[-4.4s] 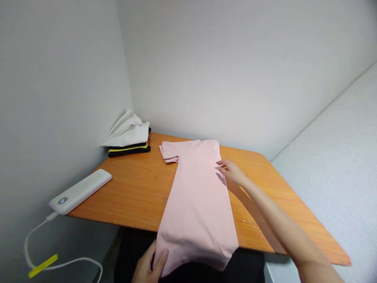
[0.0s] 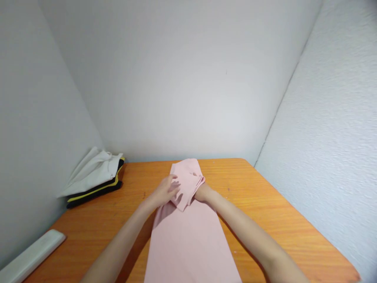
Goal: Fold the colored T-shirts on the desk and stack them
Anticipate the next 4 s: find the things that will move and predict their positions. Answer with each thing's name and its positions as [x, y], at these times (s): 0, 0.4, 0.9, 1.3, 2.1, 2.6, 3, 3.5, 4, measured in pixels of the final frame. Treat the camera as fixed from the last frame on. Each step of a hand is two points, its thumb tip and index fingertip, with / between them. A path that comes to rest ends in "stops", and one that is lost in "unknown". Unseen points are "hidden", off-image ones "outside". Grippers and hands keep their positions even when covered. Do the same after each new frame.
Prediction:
pink T-shirt: [188, 220] [189, 221] [188, 218] [181, 211] [185, 217] [184, 221] stops
left hand: [179, 190]/[179, 179] [167, 202]/[173, 193] [161, 200]/[167, 196] [155, 198]/[160, 197] [162, 202]/[168, 191] [170, 201]/[171, 189] [171, 198]/[171, 186] [174, 214]/[176, 199] [173, 237]/[175, 215]

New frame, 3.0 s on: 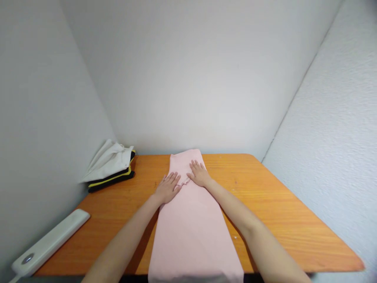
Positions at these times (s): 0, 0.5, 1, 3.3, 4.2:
pink T-shirt: [191, 212] [191, 212] [191, 212] [193, 203] [192, 202]
left hand: [181, 188]/[181, 178] [185, 202]/[186, 189] [184, 221]/[185, 203] [161, 178]/[164, 177] [164, 181]/[163, 182]
right hand: [187, 175]/[190, 165] [204, 225]/[203, 198] [211, 232]/[207, 206] [218, 171]/[213, 174] [204, 176]/[209, 177]

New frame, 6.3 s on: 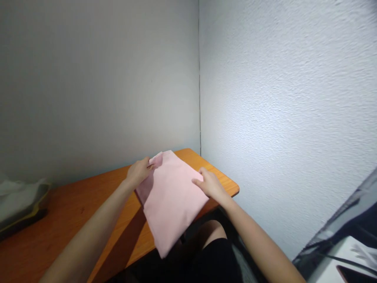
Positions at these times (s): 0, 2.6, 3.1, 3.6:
pink T-shirt: [171, 198] [202, 184] stops
white T-shirt: [16, 200] outside [86, 223] [128, 238]
left hand: [155, 164]/[149, 164] outside [75, 256]/[84, 244] [131, 229]/[125, 226]

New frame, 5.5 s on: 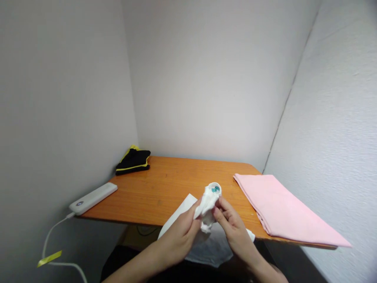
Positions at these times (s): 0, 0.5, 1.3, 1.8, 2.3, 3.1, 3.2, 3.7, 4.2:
white T-shirt: [205, 224] [228, 240] [192, 202] [192, 204] [192, 203] [191, 198] stops
left hand: [203, 217]/[211, 207] [141, 207]/[146, 211] [172, 169]/[171, 166] [172, 175]/[169, 170] [166, 169]/[160, 168] [179, 182]/[177, 174] [176, 188]/[174, 179] [169, 196]/[167, 185] [176, 197]/[175, 185]

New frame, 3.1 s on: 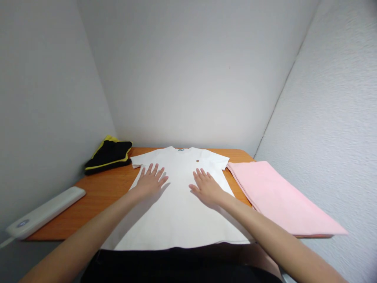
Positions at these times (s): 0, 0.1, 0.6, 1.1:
left hand: [165, 178]/[162, 169] [161, 186]/[158, 175] [153, 196]/[150, 183] [160, 198]/[159, 184]
right hand: [192, 185]/[195, 172] [192, 196]/[195, 180] [201, 201]/[207, 184] [216, 219]/[220, 198]

